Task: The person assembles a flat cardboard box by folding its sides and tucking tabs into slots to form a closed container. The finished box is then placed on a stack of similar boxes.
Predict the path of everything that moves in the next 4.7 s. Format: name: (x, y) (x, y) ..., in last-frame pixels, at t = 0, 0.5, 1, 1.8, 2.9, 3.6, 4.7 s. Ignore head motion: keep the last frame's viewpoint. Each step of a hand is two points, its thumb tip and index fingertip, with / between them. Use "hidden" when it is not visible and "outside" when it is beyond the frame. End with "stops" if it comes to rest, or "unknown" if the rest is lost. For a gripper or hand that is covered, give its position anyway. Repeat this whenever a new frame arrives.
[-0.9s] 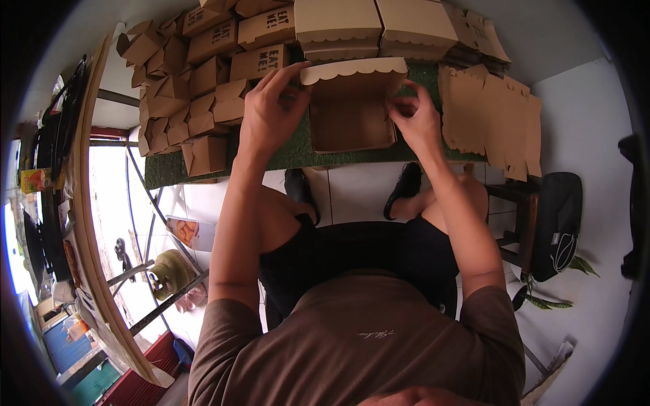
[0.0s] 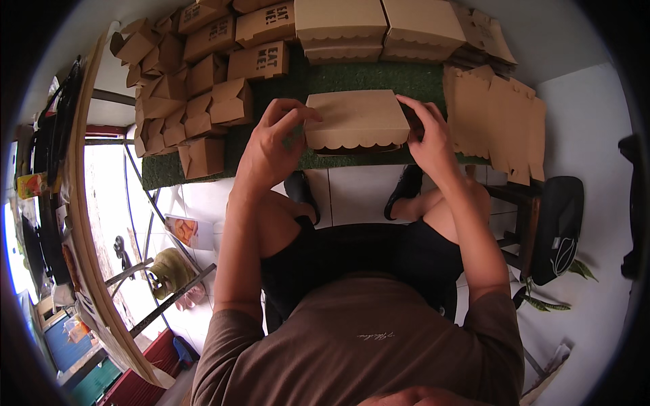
brown cardboard box with scalloped lid: (356, 121) (354, 129) (359, 126) (358, 129) (354, 130) (355, 131) outside
left hand: (298, 138)/(315, 116) (306, 148)/(304, 125) (324, 158)/(311, 121) (319, 151)/(313, 130) (367, 163)/(354, 108) (342, 150)/(326, 113) (310, 4)/outside
right hand: (407, 120)/(401, 99) (399, 123)/(404, 116) (400, 123)/(402, 112) (398, 127)/(399, 113) (361, 140)/(359, 111) (368, 151)/(377, 112) outside

